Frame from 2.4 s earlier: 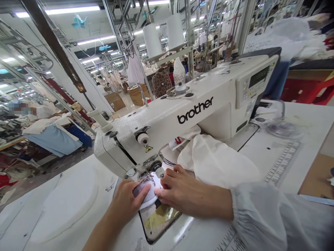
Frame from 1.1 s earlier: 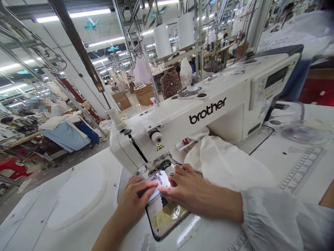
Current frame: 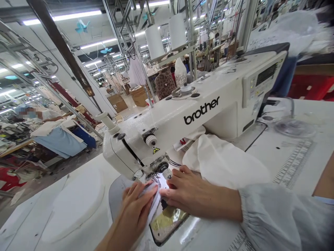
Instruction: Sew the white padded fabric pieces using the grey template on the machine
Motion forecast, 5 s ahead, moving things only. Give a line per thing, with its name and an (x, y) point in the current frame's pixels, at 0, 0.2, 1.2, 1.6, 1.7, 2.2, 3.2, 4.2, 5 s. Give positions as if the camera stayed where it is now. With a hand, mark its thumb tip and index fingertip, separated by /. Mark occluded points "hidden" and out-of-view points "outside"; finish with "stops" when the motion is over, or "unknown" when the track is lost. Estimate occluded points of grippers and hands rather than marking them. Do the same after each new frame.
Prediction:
grey template: (124, 197) (123, 199) (123, 211) (128, 221) (128, 222) (134, 223) (141, 230) (140, 231) (141, 224)
white padded fabric piece: (138, 202) (136, 203) (133, 212) (135, 221) (135, 223) (139, 223) (142, 233) (141, 234) (142, 225)
left hand: (149, 199)/(158, 189) (150, 199)/(158, 188) (151, 200)/(157, 187) (155, 202)/(157, 187) (155, 201)/(157, 187) (152, 202)/(156, 186) (155, 209)/(156, 188) (151, 215)/(160, 200) (156, 214)/(161, 194)
right hand: (166, 200)/(170, 197) (167, 199)/(171, 197) (168, 196)/(174, 198) (170, 194)/(176, 197) (170, 194)/(176, 197) (170, 195)/(176, 198) (184, 244)/(178, 247) outside/(177, 246) (184, 241)/(177, 239)

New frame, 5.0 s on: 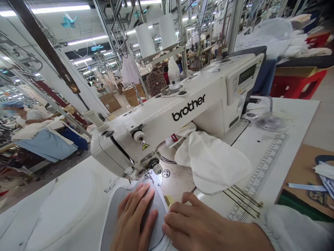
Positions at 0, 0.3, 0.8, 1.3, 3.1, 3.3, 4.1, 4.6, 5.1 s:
grey template: (134, 220) (133, 219) (135, 219) (135, 218) hidden (52, 240) stops
white padded fabric piece: (135, 220) (134, 222) (135, 223) (136, 222) (135, 218) (137, 217) (128, 205) (124, 204) (121, 205)
right hand: (174, 231)/(168, 230) (179, 236)/(166, 230) (180, 238)/(170, 235) (178, 238)/(170, 234) (178, 234)/(181, 247) (174, 234)/(182, 247) (162, 213)/(168, 211) (160, 204)/(159, 200) (159, 201)/(160, 199)

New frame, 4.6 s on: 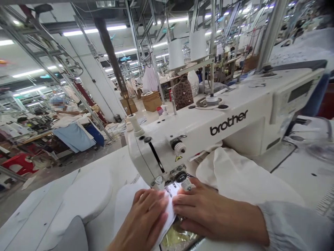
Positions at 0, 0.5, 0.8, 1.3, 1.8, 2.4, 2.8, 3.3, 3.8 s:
white padded fabric piece: (142, 213) (139, 213) (138, 210) (139, 215) (140, 216) (152, 221) (155, 226) (155, 222) (153, 221)
left hand: (163, 213)/(172, 202) (166, 217)/(176, 206) (166, 212)/(174, 200) (167, 211)/(172, 200) (168, 215)/(173, 202) (167, 212)/(169, 197) (169, 225)/(172, 206) (164, 210)/(166, 193) (162, 202)/(161, 190)
right hand: (180, 223)/(179, 218) (180, 220)/(179, 217) (179, 210)/(181, 209) (178, 205)/(181, 201) (179, 200)/(185, 202) (183, 198)/(191, 203) (187, 227)/(196, 227) (186, 215)/(192, 218) (187, 214)/(193, 221)

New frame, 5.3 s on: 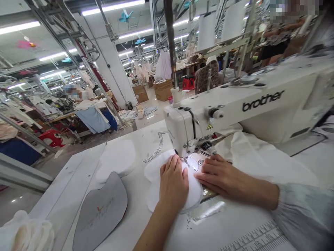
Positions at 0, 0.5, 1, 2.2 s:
white padded fabric piece: (172, 181) (174, 207) (176, 242) outside
right hand: (202, 179)/(200, 183) (221, 221)/(224, 229) (218, 220)/(217, 225) outside

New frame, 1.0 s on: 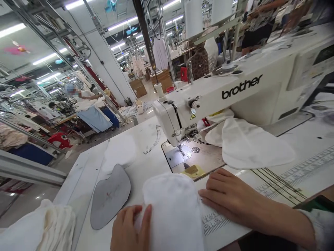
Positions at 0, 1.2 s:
white padded fabric piece: (172, 213) (175, 245)
left hand: (150, 203)/(146, 210) outside
right hand: (203, 192)/(204, 197) outside/(200, 246)

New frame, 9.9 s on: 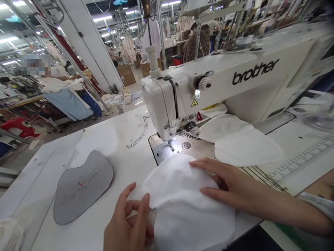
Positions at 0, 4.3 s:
white padded fabric piece: (187, 204) (203, 190)
right hand: (202, 188)/(189, 166) (232, 211)/(220, 197)

